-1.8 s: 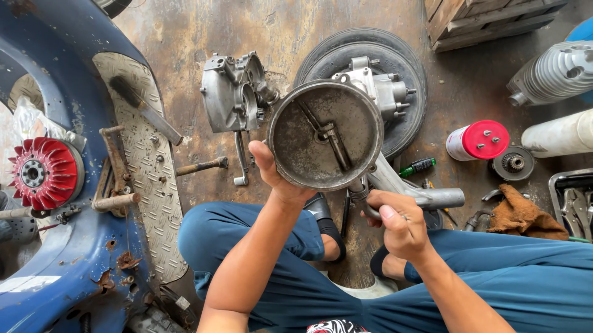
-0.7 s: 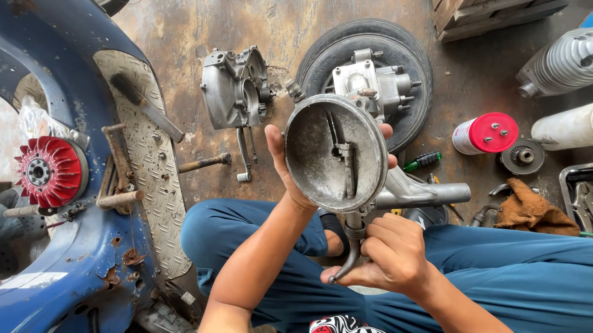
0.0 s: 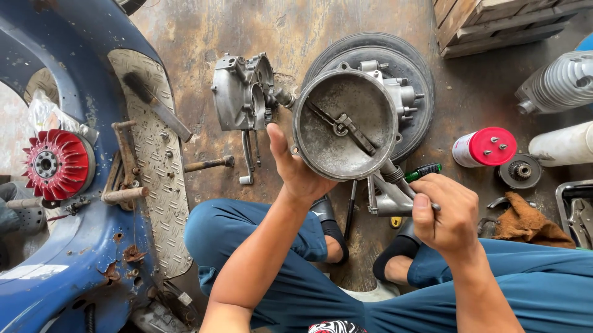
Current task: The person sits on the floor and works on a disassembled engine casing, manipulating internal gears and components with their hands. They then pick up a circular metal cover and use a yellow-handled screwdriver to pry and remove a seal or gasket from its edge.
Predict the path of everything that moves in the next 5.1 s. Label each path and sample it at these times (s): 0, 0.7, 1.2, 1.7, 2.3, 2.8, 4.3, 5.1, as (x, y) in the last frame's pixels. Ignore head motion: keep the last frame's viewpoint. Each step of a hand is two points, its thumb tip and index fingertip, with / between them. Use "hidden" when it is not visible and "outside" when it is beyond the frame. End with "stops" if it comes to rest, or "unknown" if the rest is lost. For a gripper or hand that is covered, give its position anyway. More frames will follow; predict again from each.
circular metal cover with lever: (345, 125) (346, 128) (384, 165) (431, 167) (442, 164) (407, 159) (424, 155) (430, 151)
left hand: (267, 138)/(328, 98) (276, 122)/(334, 100) (332, 133)/(378, 106) (346, 115)/(338, 85) (392, 156)/(400, 140) (415, 216)/(410, 121) (365, 144)/(366, 146) (361, 142)/(368, 132)
right hand: (419, 196)/(408, 186) (410, 197)/(403, 186) (406, 189)/(393, 173) (441, 173)/(396, 163) (415, 176)/(389, 171) (415, 161)/(391, 156) (451, 162)/(438, 164) (457, 155)/(436, 150)

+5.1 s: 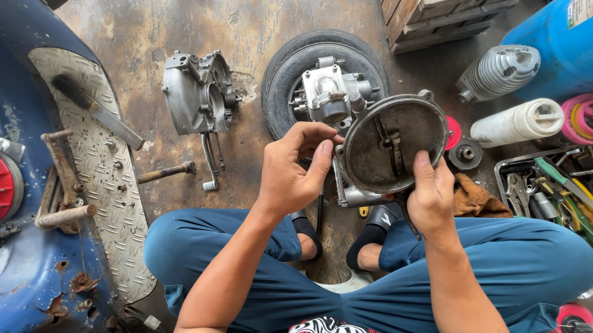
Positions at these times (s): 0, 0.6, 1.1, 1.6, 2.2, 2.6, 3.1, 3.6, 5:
circular metal cover with lever: (396, 144) (392, 140) (395, 136) (383, 141) (395, 142) (403, 154) (409, 183) (386, 175) (380, 259)
yellow-handled screwdriver: hidden hidden hidden hidden hidden hidden hidden (553, 111) (559, 275)
left hand: (328, 142)/(334, 132) (331, 149)/(337, 136) (335, 146)/(337, 117) (354, 150)/(360, 130) (374, 161)/(368, 121) (381, 164)/(381, 120) (379, 161)/(399, 140) (360, 152)/(366, 127) (397, 226)/(409, 195)
right hand: (422, 147)/(401, 143) (424, 157)/(404, 136) (432, 150)/(408, 140) (459, 155)/(398, 149) (423, 167)/(425, 167) (423, 155)/(425, 154) (452, 157)/(455, 156) (546, 128)/(570, 115) (490, 245)/(530, 241)

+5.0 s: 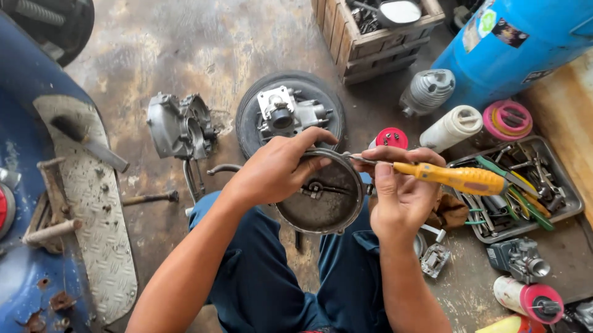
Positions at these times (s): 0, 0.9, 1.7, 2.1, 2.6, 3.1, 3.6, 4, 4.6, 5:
circular metal cover with lever: (319, 191) (316, 175) (310, 172) stops
yellow-handled screwdriver: (435, 174) (415, 169) (407, 135) (411, 120) (411, 114) (413, 129) (414, 138) (414, 140) (414, 151) (415, 154)
left hand: (326, 161)/(334, 140) (337, 158)/(336, 136) (333, 151)/(330, 136) (332, 153)/(330, 140) (332, 151)/(336, 147) (333, 153)/(328, 135) (332, 151)/(329, 138) (333, 152)/(328, 138) (334, 153)/(329, 139) (332, 158)/(331, 135)
right hand: (389, 162)/(416, 156) (364, 150)/(389, 153) (348, 137)/(371, 132) (360, 131)/(376, 124) (361, 131)/(376, 120) (371, 136)/(387, 132) (358, 140)/(382, 139) (364, 140)/(385, 140) (360, 146)/(382, 147) (363, 148)/(386, 148)

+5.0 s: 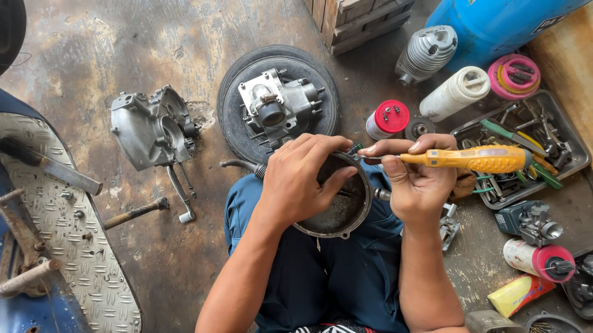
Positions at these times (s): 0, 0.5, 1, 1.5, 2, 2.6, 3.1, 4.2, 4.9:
circular metal cover with lever: (328, 194) (329, 195) (327, 195) (325, 195) (327, 194) (327, 193) (328, 194) (336, 182) (336, 181)
yellow-handled screwdriver: (452, 159) (447, 172) (450, 180) (452, 182) (451, 181) (463, 156) (462, 159) (472, 187) (440, 207)
left hand: (352, 170)/(348, 144) (341, 154)/(344, 150) (300, 132)/(277, 90) (314, 138)/(320, 119) (332, 147)/(332, 122) (339, 157)/(336, 138) (331, 150)/(337, 136) (309, 152)/(328, 129) (310, 149)/(321, 128)
right hand: (389, 156)/(414, 152) (386, 167)/(414, 162) (394, 163)/(424, 162) (393, 161)/(416, 164) (386, 161)/(410, 164) (406, 166)/(419, 166) (405, 165)/(419, 162) (419, 161)/(426, 163) (386, 166)/(400, 170)

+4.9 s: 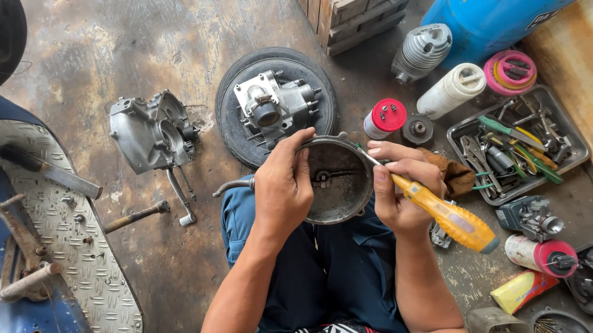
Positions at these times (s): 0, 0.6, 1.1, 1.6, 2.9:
yellow-handled screwdriver: (433, 203) (426, 197) (431, 186) (441, 188) (416, 175)
left hand: (303, 149)/(313, 128) (302, 150)/(309, 125) (303, 151)/(300, 122) (303, 151)/(295, 121) (304, 153)/(290, 119)
right hand: (379, 165)/(392, 168) (370, 159)/(384, 162) (373, 154)/(386, 160) (383, 152)/(394, 160) (353, 149)/(367, 150)

